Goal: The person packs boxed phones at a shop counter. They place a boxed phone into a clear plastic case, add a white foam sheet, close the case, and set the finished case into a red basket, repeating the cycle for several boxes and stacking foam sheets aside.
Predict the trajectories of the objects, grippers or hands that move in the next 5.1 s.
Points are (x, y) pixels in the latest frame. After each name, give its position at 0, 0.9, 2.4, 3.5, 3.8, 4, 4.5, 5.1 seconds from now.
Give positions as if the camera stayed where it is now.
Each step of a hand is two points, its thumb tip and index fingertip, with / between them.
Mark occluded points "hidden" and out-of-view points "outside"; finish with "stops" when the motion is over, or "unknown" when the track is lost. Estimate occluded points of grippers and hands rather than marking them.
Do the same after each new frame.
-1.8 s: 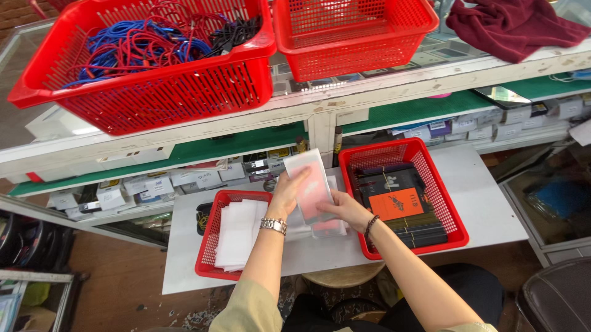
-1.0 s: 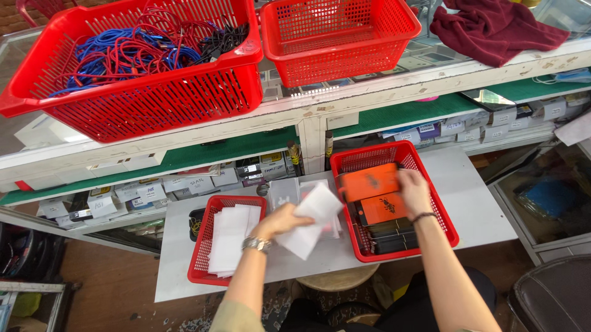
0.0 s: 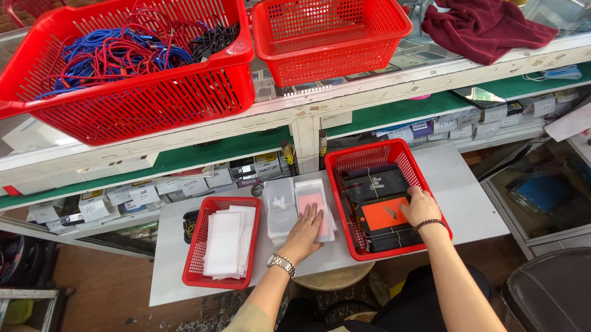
orange screen protector: (312, 210) (313, 192) (387, 211) (387, 211) (387, 211) (387, 211) hidden hidden
orange screen protector: hidden hidden (311, 208) (308, 190) (318, 209) (331, 200) (387, 210) (381, 218)
white foam sleeve: (313, 210) (313, 194) (230, 240) (230, 240) (230, 240) (230, 240) (230, 240) hidden
white foam sleeve: hidden hidden (312, 208) (310, 191) (317, 211) (319, 218) (210, 243) (218, 245)
left hand: (320, 248)/(321, 209) (310, 187)/(314, 184) (323, 219)/(316, 199) (309, 178)/(311, 176) (325, 197)/(326, 197) (331, 205)/(330, 207) (214, 225)/(191, 222) (254, 211)/(239, 193)
right hand: (400, 202)/(410, 187) (324, 204)/(320, 194) (371, 192)/(375, 178) (314, 211)/(311, 207) (330, 183)/(329, 179) (346, 170)/(341, 169) (397, 192)/(404, 183) (319, 212)/(325, 195)

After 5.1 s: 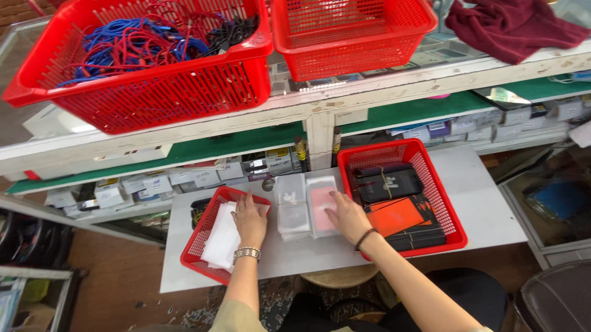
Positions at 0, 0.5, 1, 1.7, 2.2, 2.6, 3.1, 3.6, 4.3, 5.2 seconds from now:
orange screen protector: (323, 206) (325, 204) (329, 198) (330, 187) (375, 197) (396, 202) (389, 209) stops
purple screen protector: hidden hidden hidden hidden hidden (321, 204) (321, 204) (326, 199) (321, 197) (388, 201)
white foam sleeve: (324, 207) (326, 205) (328, 200) (328, 190) (348, 219) (241, 212) (229, 238) stops
white foam sleeve: hidden hidden hidden hidden hidden (321, 206) (321, 206) (326, 200) (321, 200) (337, 192)
left hand: (263, 204)/(248, 186) (261, 232)/(231, 219) (258, 202)/(238, 189) (331, 179)/(335, 181) (358, 211)/(352, 213) (242, 206)/(234, 208) (262, 211)/(247, 193) (305, 211)/(297, 196) (326, 189)/(324, 189) (331, 183)/(335, 184)
right hand: (328, 209)/(334, 192) (323, 221)/(338, 183) (336, 193)/(342, 186) (337, 196)/(338, 192) (393, 174)/(389, 175) (407, 198)/(419, 189) (322, 214)/(337, 197) (333, 199)/(340, 190) (339, 182)/(341, 175) (416, 203)/(417, 187)

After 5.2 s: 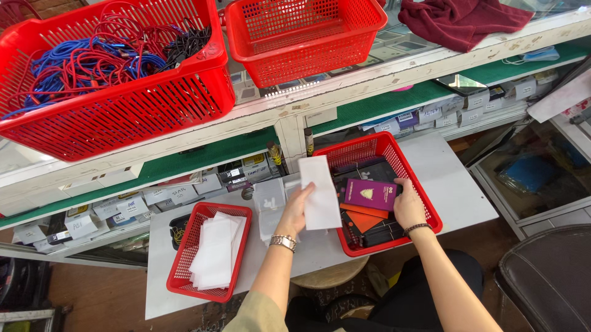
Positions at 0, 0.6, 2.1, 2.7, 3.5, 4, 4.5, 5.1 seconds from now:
purple screen protector: (371, 195) (377, 219) (391, 201) (391, 201) hidden hidden hidden hidden
purple screen protector: hidden hidden (295, 197) (322, 195) (386, 202) stops
purple screen protector: hidden hidden hidden hidden (310, 210) (306, 201) (297, 197) (320, 204)
white foam sleeve: (319, 193) (304, 195) (217, 250) (217, 250) hidden hidden hidden hidden
white foam sleeve: hidden hidden (294, 198) (312, 221) (219, 245) (217, 258) stops
white foam sleeve: hidden hidden hidden hidden (310, 210) (306, 203) (297, 196) (318, 212)
left hand: (313, 184)/(318, 185) (297, 191)/(302, 186) (285, 173)/(288, 172) (323, 207)/(322, 205) (230, 236)/(200, 212) (296, 227)/(299, 216) (288, 179)/(294, 177) (326, 199)/(325, 199)
right hand: (398, 193)/(397, 178) (375, 218)/(364, 196) (303, 200)/(300, 195) (325, 176)/(322, 166) (322, 200)/(326, 186) (308, 213)/(319, 183) (306, 198)/(306, 192) (328, 173)/(326, 171)

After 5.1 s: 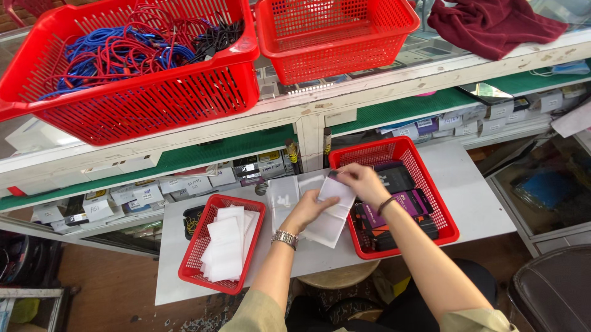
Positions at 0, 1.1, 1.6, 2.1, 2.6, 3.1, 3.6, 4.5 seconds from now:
purple screen protector: (331, 204) (394, 208) (394, 208) (394, 208) (394, 208) hidden hidden hidden
purple screen protector: hidden (317, 205) (328, 187) (319, 189) (356, 187) (387, 203) stops
white foam sleeve: (329, 212) (229, 243) (228, 243) (228, 243) (228, 243) hidden hidden hidden
white foam sleeve: hidden (317, 207) (328, 187) (319, 191) (333, 225) (251, 216) (226, 249) (226, 249)
left hand: (337, 199)/(336, 200) (235, 229)/(208, 213) (304, 187)/(275, 175) (323, 178)/(325, 178) (347, 214)/(345, 213) (258, 198)/(247, 204) (253, 220)/(220, 199) (310, 198)/(295, 189)
right hand: (341, 174)/(339, 172) (311, 218)/(329, 186) (332, 186)/(338, 180) (326, 203)/(328, 197) (376, 158)/(374, 159) (397, 198)/(408, 182) (314, 216)/(329, 188) (320, 198)/(328, 183)

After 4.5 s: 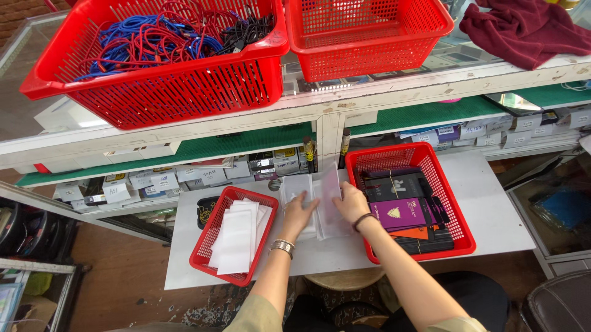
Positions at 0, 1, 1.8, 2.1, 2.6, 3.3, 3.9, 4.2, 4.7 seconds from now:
purple screen protector: (331, 196) (385, 180) (399, 213) (399, 213) (399, 213) (399, 213) hidden hidden hidden
purple screen protector: hidden hidden (328, 206) (328, 205) (321, 190) (387, 185) (400, 219) stops
white foam sleeve: (331, 197) (324, 218) (239, 229) (231, 237) (233, 239) (233, 239) hidden hidden hidden
white foam sleeve: hidden hidden (328, 207) (328, 206) (321, 190) (325, 222) (235, 235) stops
left hand: (321, 197)/(306, 187) (330, 207)/(326, 209) (245, 214)/(233, 197) (260, 213)/(236, 191) (316, 174)/(322, 173) (334, 213)/(329, 212) (244, 224)/(220, 202) (303, 213)/(305, 205) (309, 218)/(311, 209)
right hand: (331, 198)/(340, 183) (415, 161)/(416, 153) (324, 207)/(335, 176) (321, 217)/(344, 184) (328, 197)/(327, 190) (413, 172)/(412, 165) (381, 196)/(392, 176) (320, 221)/(344, 190) (322, 223)/(343, 183)

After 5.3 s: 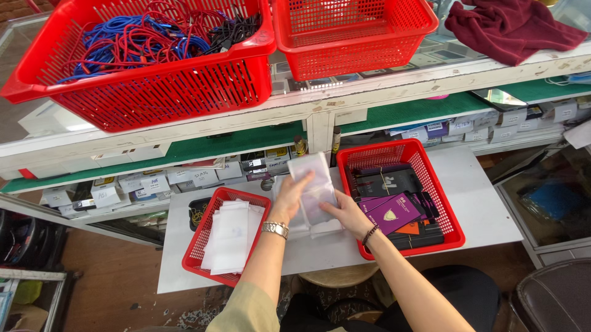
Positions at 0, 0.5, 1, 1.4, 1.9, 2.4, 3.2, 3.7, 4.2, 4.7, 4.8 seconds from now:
purple screen protector: (314, 189) (377, 178) (391, 215) (391, 215) (391, 215) (396, 216) (398, 201) (387, 165) (383, 163) (387, 165) (388, 166)
white foam sleeve: (314, 189) (334, 236) (330, 213) (265, 212) (229, 233) stops
left hand: (313, 175)/(315, 172) (343, 216)/(343, 211) (330, 192)/(329, 190) (260, 205)/(257, 198) (258, 201)/(228, 181) (383, 243)/(383, 194) (387, 237)/(376, 183) (397, 191)/(367, 151) (404, 182)/(370, 151) (399, 177)/(373, 161) (400, 178)/(372, 164)
right hand: (320, 204)/(318, 197) (398, 170)/(404, 158) (361, 197)/(362, 190) (305, 217)/(302, 215) (368, 187)/(369, 180) (388, 195)/(418, 173) (398, 202)/(400, 193) (373, 169)/(382, 156) (385, 185)/(395, 172) (378, 179)/(396, 166) (371, 182)/(400, 167)

